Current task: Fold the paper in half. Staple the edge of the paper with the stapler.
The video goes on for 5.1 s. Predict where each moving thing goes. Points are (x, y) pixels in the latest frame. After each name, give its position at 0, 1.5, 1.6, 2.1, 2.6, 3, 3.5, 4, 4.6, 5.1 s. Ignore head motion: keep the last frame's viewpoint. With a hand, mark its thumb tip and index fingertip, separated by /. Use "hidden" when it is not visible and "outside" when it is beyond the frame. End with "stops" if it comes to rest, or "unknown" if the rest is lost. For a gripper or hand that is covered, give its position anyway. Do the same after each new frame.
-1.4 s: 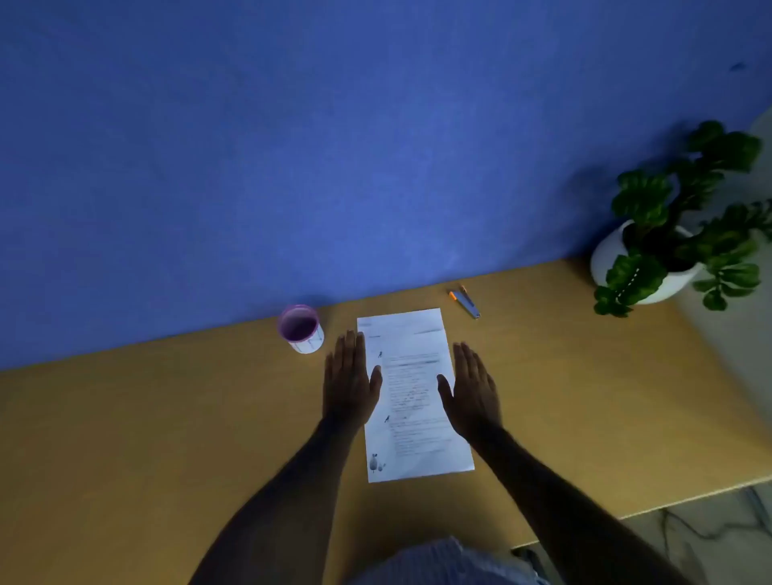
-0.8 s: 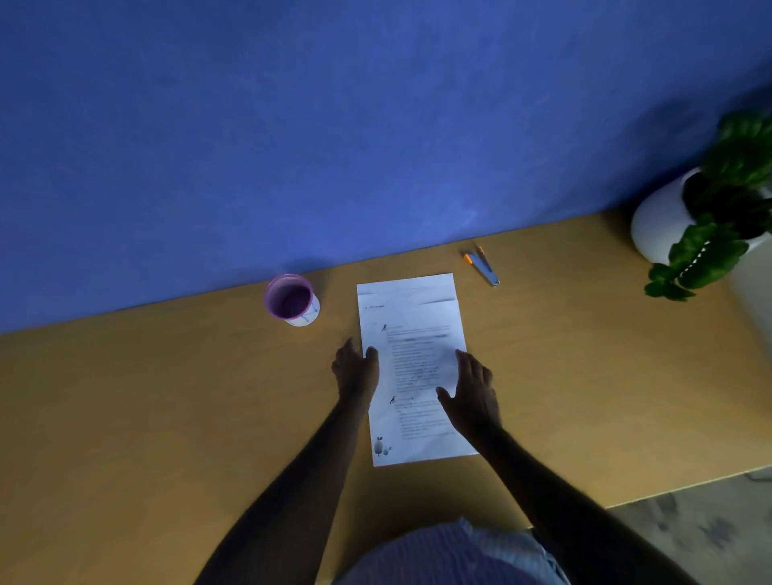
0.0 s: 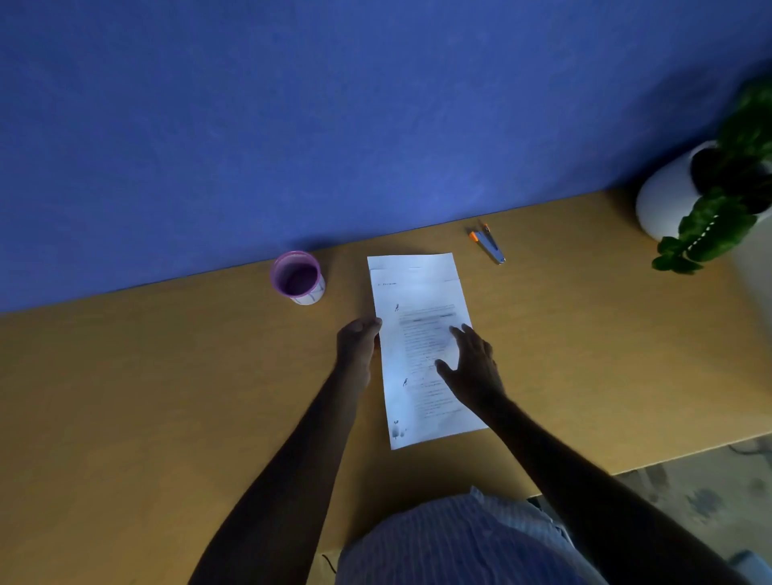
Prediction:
stack of printed white paper sheets: (426, 350) (481, 382) (481, 380) (473, 377) (470, 376) (468, 384) stops
small blue and orange stapler: (489, 244) (489, 244) (489, 244) (489, 244) (489, 244) (505, 307) (455, 355) (452, 358) stops
left hand: (380, 324)/(384, 328) (452, 324)/(452, 294) (451, 321)/(452, 296) (439, 309)/(440, 308) (442, 315)/(438, 321) (432, 333)/(428, 339) (430, 343)/(432, 347) stops
right hand: (437, 363)/(453, 329) (483, 329)/(480, 324) (482, 328)/(478, 322) (496, 289)/(502, 276) (499, 261)/(501, 254) (513, 289)/(505, 287) (448, 359)/(452, 348) (447, 358)/(448, 347) stops

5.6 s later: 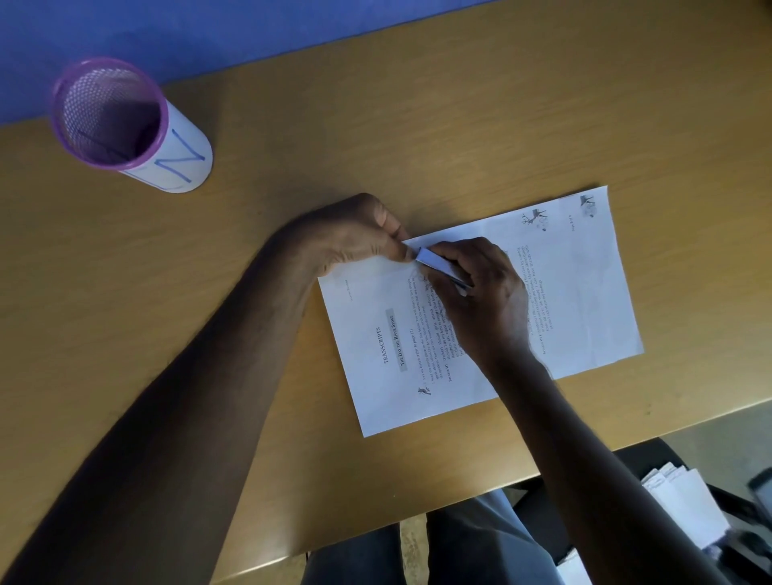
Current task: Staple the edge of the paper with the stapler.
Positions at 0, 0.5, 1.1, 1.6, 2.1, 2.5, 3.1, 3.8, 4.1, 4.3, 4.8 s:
stack of printed white paper sheets: (480, 310) (480, 313) (478, 313) (478, 309) (479, 309) (478, 309) (477, 310) (474, 313) (475, 315) (475, 316) (466, 299)
small blue and orange stapler: (445, 268) (446, 264) (459, 266) (446, 274) (444, 270) (444, 271) (444, 299) (485, 169) (495, 171) (502, 173) (502, 173)
left hand: (411, 259)/(409, 258) (409, 262)/(410, 257) (408, 260)/(409, 258) (414, 256)/(409, 257) (414, 254)/(410, 257) (413, 254)/(410, 257) (411, 253)/(406, 256) (404, 259)/(408, 259) (404, 258)/(409, 260) (407, 253)/(412, 261) (444, 189)/(439, 168)
right hand: (434, 265)/(437, 248) (431, 258)/(436, 245) (444, 245)/(445, 241) (443, 277)/(441, 265) (435, 275)/(432, 257) (437, 277)/(429, 257) (443, 283)/(431, 265) (487, 178)/(471, 153) (479, 215)/(457, 182) (457, 253)/(440, 230) (522, 239)/(520, 231)

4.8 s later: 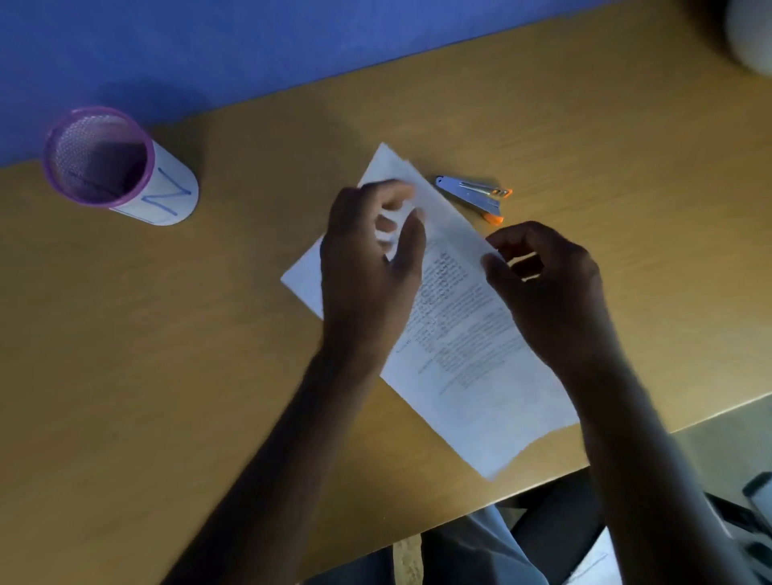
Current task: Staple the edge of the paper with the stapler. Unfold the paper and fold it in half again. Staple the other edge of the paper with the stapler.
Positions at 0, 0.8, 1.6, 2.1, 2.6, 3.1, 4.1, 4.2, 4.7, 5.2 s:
stack of printed white paper sheets: (444, 316) (388, 325) (431, 308) (447, 318) stops
small blue and orange stapler: (473, 197) (466, 194) (594, 234) (438, 296) (405, 298) (400, 297) (399, 297) (398, 295) stops
left hand: (414, 214)/(410, 195) (353, 249)/(368, 249) (346, 254)/(361, 255) (363, 266)/(377, 261) (365, 266)/(379, 269) stops
right hand: (492, 257)/(490, 250) (468, 215)/(480, 179) (594, 246)/(599, 223) (428, 296)/(437, 278) (394, 297)/(403, 278) (391, 294)/(400, 276) (391, 295)/(400, 277) (390, 295)/(399, 277) (390, 292)/(400, 272) (391, 290)/(399, 268)

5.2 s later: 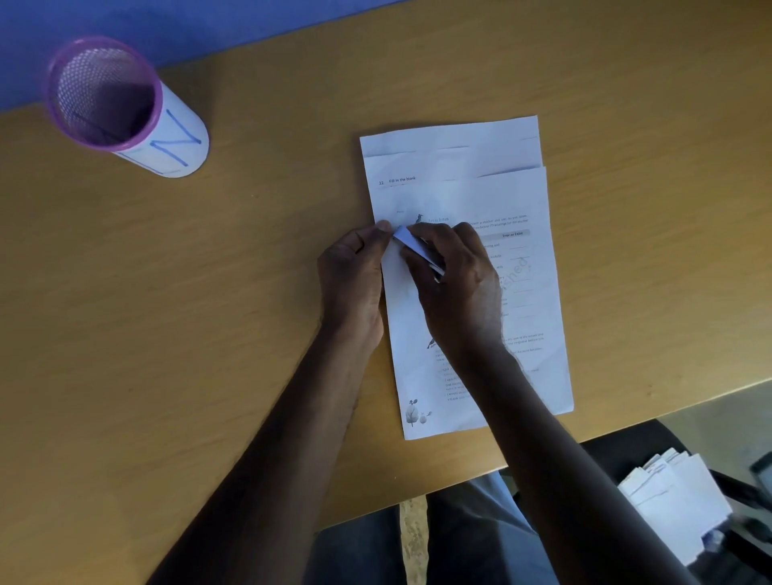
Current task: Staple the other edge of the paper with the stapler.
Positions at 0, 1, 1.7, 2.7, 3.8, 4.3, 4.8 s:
small blue and orange stapler: (421, 251) (427, 254) (418, 240) (413, 236) (464, 228) (460, 235) (468, 227)
right hand: (411, 251)/(419, 229) (413, 251)/(422, 232) (402, 231)/(409, 211) (402, 222)/(407, 210) (453, 217)/(461, 208) (441, 229)/(450, 226) (464, 232)/(474, 219)

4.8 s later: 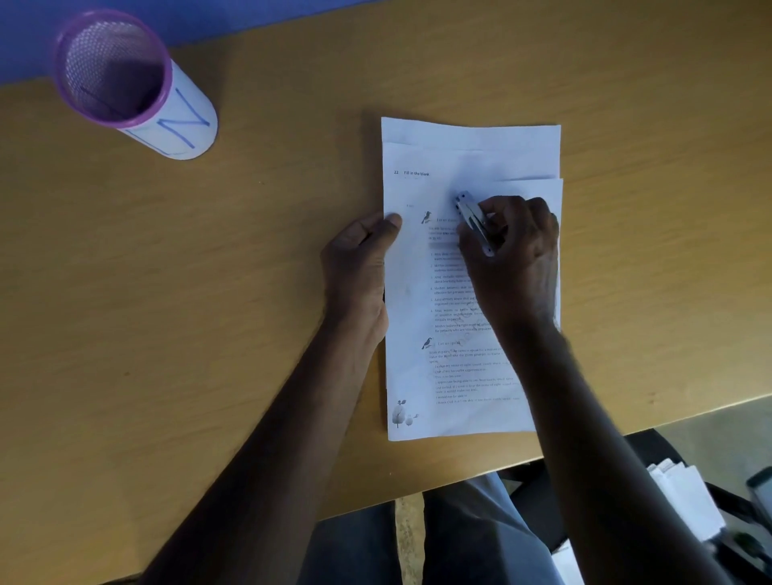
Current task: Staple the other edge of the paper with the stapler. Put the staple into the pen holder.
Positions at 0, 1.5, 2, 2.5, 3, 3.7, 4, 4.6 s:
small blue and orange stapler: (476, 224) (496, 224) stops
left hand: (398, 225)/(404, 218) (395, 225)/(401, 217) (394, 228)/(401, 218) (379, 225)/(373, 205) (300, 227)/(267, 195) (181, 104)/(65, 80) (178, 108)/(67, 82) (397, 220)/(362, 180)
right hand: (472, 228)/(483, 216) (418, 219)/(414, 226) (413, 216)/(413, 224) (423, 214)/(419, 220) (368, 173)/(363, 174) (106, 46)/(110, 29) (124, 53)/(125, 38) (434, 187)/(448, 156)

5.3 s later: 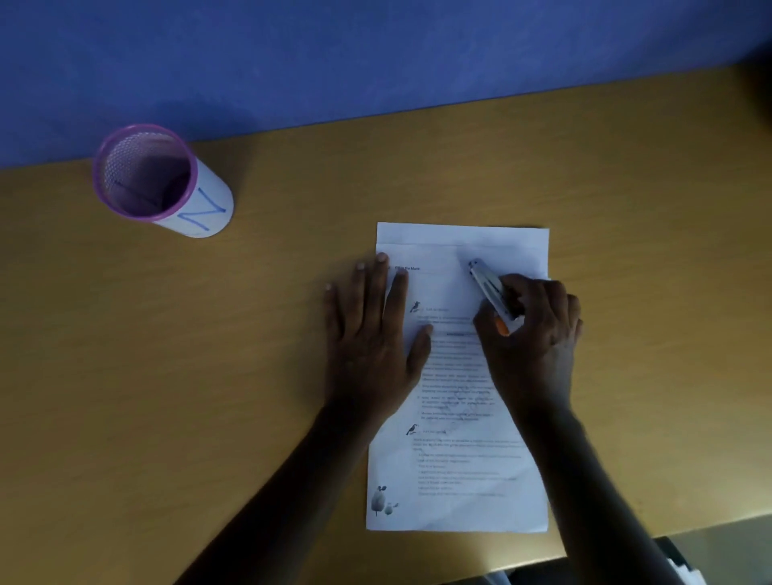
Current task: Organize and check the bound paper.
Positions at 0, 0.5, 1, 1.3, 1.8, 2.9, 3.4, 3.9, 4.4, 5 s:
stack of printed white paper sheets: (460, 375) (460, 375) (460, 375) (460, 375) (465, 376) (583, 120) (483, 264) (480, 252) (440, 305) (409, 324)
small blue and orange stapler: (496, 296) (541, 148) (547, 148) stops
left hand: (423, 321)/(392, 270) (421, 320)/(393, 269) (421, 320)/(393, 271) (422, 321)/(392, 272) (422, 322)/(394, 273) (364, 65)/(397, 18) (368, 238)/(385, 208) (371, 243)/(391, 201) (348, 224)/(369, 231) (348, 228)/(332, 258)
right hand: (494, 303)/(507, 282) (546, 162)/(555, 139) (549, 197)/(584, 169) (523, 285)/(549, 268) (513, 307)/(540, 292) (675, 205)/(708, 148) (555, 282)/(572, 238) (536, 291)/(544, 257) (506, 309)/(517, 299) (530, 233)/(567, 208)

